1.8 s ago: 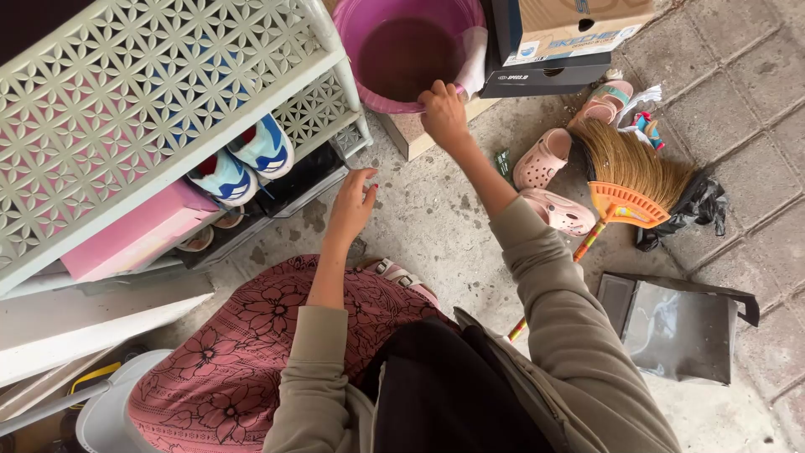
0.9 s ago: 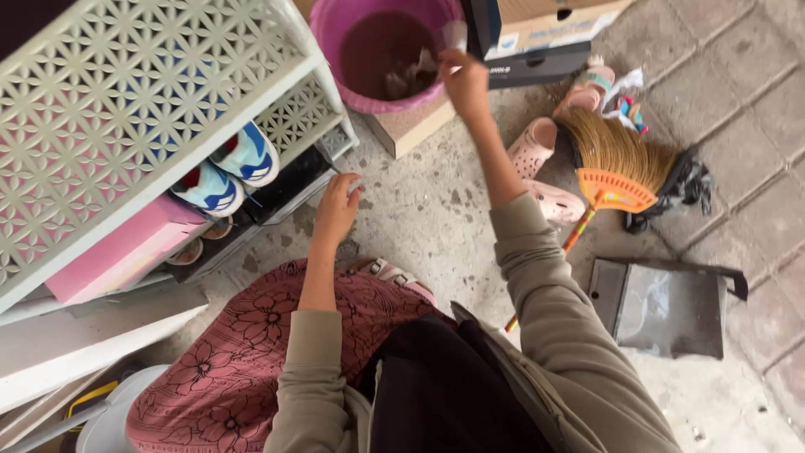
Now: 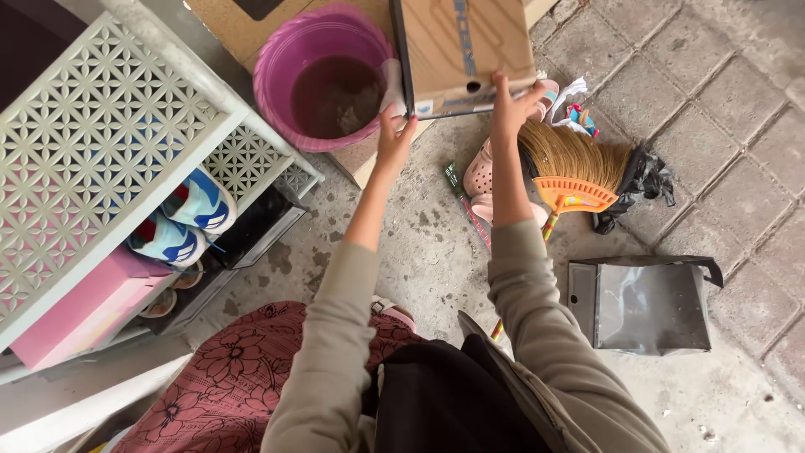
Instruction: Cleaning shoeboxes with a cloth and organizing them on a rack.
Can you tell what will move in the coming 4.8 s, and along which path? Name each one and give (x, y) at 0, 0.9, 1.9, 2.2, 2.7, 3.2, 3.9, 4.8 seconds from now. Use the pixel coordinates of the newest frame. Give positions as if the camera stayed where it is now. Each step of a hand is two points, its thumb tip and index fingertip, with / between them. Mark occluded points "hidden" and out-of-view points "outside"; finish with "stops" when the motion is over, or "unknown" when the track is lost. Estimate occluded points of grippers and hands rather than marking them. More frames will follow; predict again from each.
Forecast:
brown Skechers shoebox: (463, 53) (284, 115) (66, 182) (64, 200) (45, 217) (41, 217) (62, 200) (61, 148)
pair of beige striped sneakers: hidden hidden hidden (110, 174) (113, 156) (90, 115) (116, 128) hidden
left hand: (414, 116)/(393, 101) (271, 191)/(238, 183) (200, 231)/(57, 233) (142, 238)/(60, 250) (105, 262)/(65, 261) (104, 261)/(56, 260) (115, 221)/(39, 230) (171, 223)/(101, 193)
right hand: (498, 74)/(539, 78) (406, 107)/(385, 78) (182, 119)/(189, 87) (144, 111)/(110, 75) (135, 219)/(159, 195) (102, 65)/(137, 67) (175, 197)/(180, 163) (197, 88)/(197, 76)

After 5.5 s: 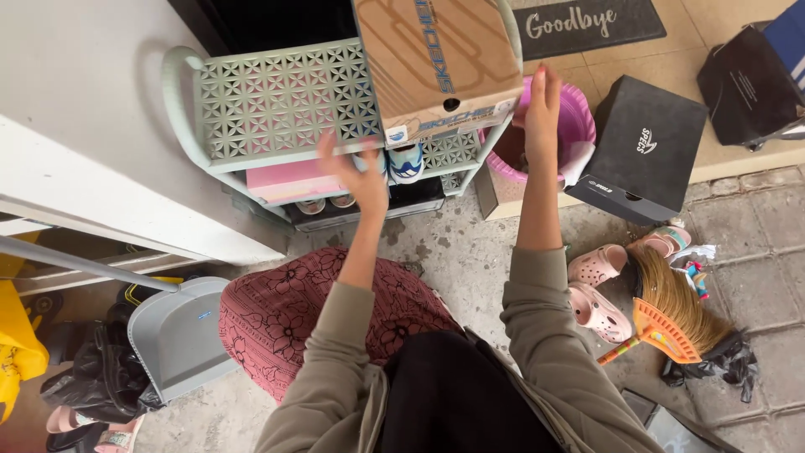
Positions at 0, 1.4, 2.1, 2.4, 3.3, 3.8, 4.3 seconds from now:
small grey cleaning cloth: (538, 154) (538, 154) (538, 154) (515, 136) (532, 133) (528, 132) hidden
left hand: (370, 140)/(320, 131) (449, 194)/(449, 192) (472, 214)/(475, 213) (478, 207)/(482, 207) (525, 114)/(529, 125) (521, 128)/(516, 139) (538, 141)/(536, 133)
right hand: (539, 72)/(542, 61) (630, 198)/(631, 218) (506, 154)/(505, 150) (513, 126)/(511, 129) (529, 126)/(523, 132) (533, 113)/(532, 134) (572, 157)/(565, 159)

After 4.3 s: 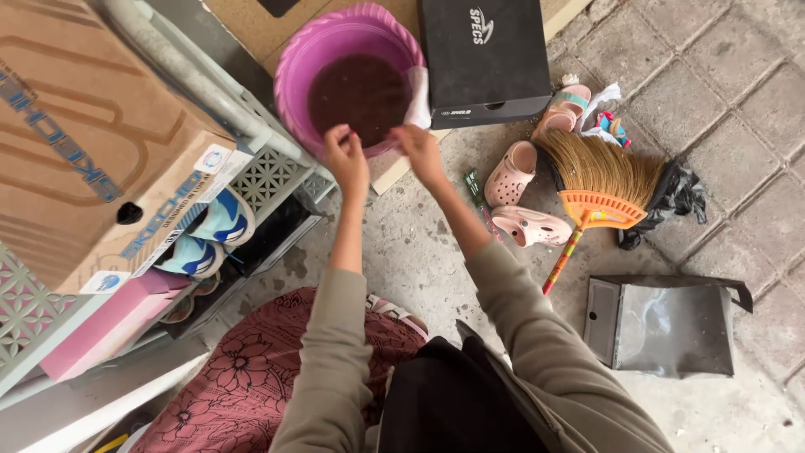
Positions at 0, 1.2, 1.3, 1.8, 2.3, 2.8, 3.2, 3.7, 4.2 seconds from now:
black Specs shoebox: (485, 57) (470, 152) (460, 172) (428, 230) (410, 226) (409, 226) (415, 221) (419, 215) (421, 213)
small grey cleaning cloth: hidden hidden hidden (432, 344) (352, 288) (403, 220) (436, 175) (425, 164) (427, 149)
left hand: (354, 132)/(347, 125) (439, 231)/(398, 220) (422, 240)/(384, 236) (378, 275)/(352, 267) (341, 268)/(326, 257) (351, 259)/(329, 250) (351, 250)/(330, 241) (355, 245)/(333, 234) (359, 244)/(336, 233)
right hand: (396, 129)/(392, 131) (482, 224)/(496, 228) (466, 251)/(482, 248) (427, 329)/(414, 331) (349, 293)/(344, 282) (455, 173)/(456, 164) (435, 172)/(431, 167) (423, 163)/(418, 157) (429, 149)/(418, 144)

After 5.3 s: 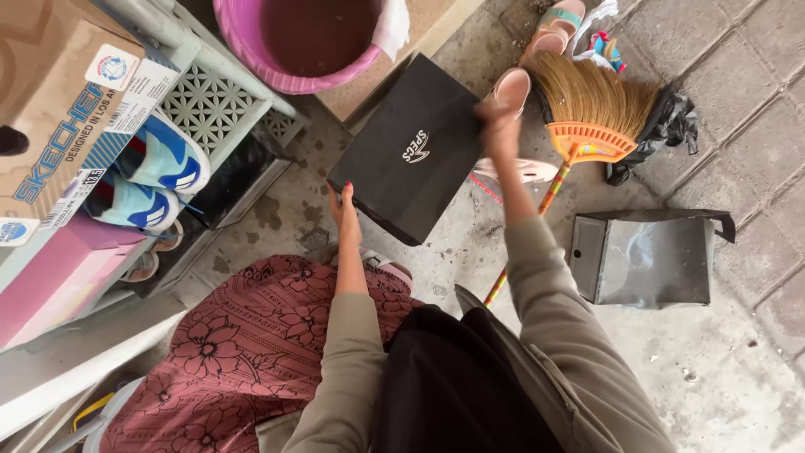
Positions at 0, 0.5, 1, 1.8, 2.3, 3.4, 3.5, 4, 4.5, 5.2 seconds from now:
brown Skechers shoebox: (63, 113) (63, 113) (63, 113) (63, 113) (63, 113) (63, 113) (63, 113) (63, 113) (84, 13) (51, 11)
black Specs shoebox: (413, 148) (418, 153) (421, 160) (417, 174) (390, 165) outside outside outside outside outside
small grey cleaning cloth: (484, 113) (476, 131) (471, 154) hidden hidden hidden hidden hidden (216, 84) hidden
left hand: (349, 181)/(327, 174) (349, 185)/(327, 179) (347, 188)/(326, 183) (364, 188)/(337, 181) (349, 181)/(310, 164) outside outside outside/(7, 362) (112, 258)/(125, 250) (156, 130)/(82, 149)
right hand: (488, 102)/(478, 105) (492, 122)/(469, 128) (482, 159)/(475, 152) (473, 193)/(438, 187) (523, 156)/(493, 123) (17, 211)/(12, 215) (51, 195)/(38, 212) (125, 160)/(135, 148) (181, 18)/(202, 18) outside

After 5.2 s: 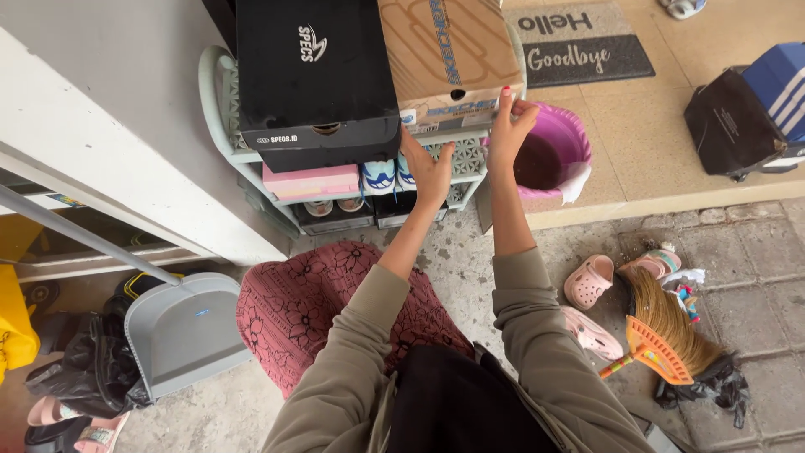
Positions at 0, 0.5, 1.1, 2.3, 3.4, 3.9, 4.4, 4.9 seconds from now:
brown Skechers shoebox: (450, 60) (452, 56) (452, 94) (449, 101) (439, 101) (442, 102) (447, 92) (448, 89)
black Specs shoebox: (317, 76) (317, 76) (317, 76) (317, 76) (317, 76) (317, 76) (295, 122) (300, 115)
left hand: (451, 142)/(400, 122) (443, 144)/(393, 123) (427, 164)/(380, 150) (423, 140)/(393, 148) (410, 130)/(384, 159) (390, 137)/(356, 161) (345, 123)/(321, 160) (351, 122)/(323, 161)
right hand: (507, 91)/(514, 103) (496, 87)/(511, 99) (505, 112)/(528, 110) (513, 124)/(513, 116) (496, 114)/(500, 116) (495, 102)/(505, 106) (496, 90)/(519, 102) (497, 85)/(513, 97)

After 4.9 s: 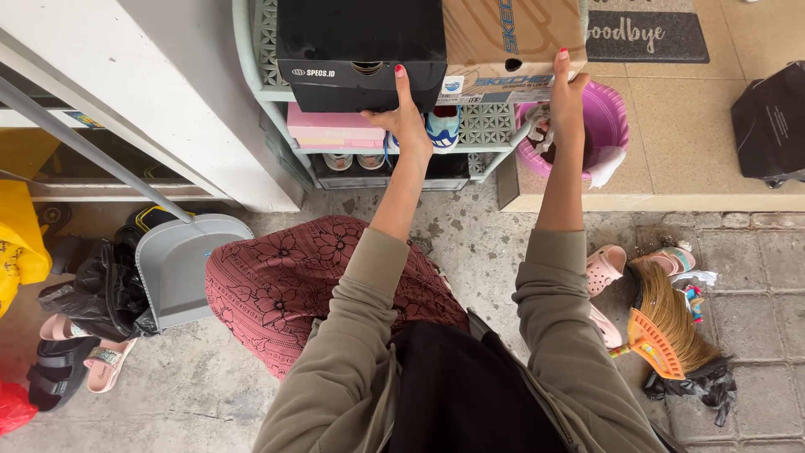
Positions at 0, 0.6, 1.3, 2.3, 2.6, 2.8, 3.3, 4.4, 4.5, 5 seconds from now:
brown Skechers shoebox: (514, 45) (515, 43) (532, 22) (389, 12) (481, 10) (510, 17) (510, 20) (478, 21) stops
black Specs shoebox: (361, 50) (365, 48) (345, 60) (388, 103) (466, 95) (490, 95) (495, 87) (490, 96) stops
small grey cleaning cloth: (538, 128) (537, 127) (561, 82) (461, 90) (536, 83) (563, 82) (571, 72) (629, 165) (658, 180) (727, 222)
left hand: (402, 72)/(363, 114) (403, 75)/(363, 111) (478, 53)/(430, 62) (287, 43)/(299, 36) (386, 41)/(385, 39) (423, 43)/(411, 41) (432, 25)/(427, 31) (566, 140)/(571, 127) (591, 132)/(598, 125) (677, 162)/(677, 161)
right hand: (563, 51)/(574, 69) (563, 52)/(573, 74) (622, 18)/(628, 22) (479, 10)/(467, 52) (568, 8)/(544, 46) (599, 10)/(571, 50) (607, 13)/(576, 63) (682, 154)/(659, 142) (714, 167)/(692, 152) (784, 214)/(759, 204)

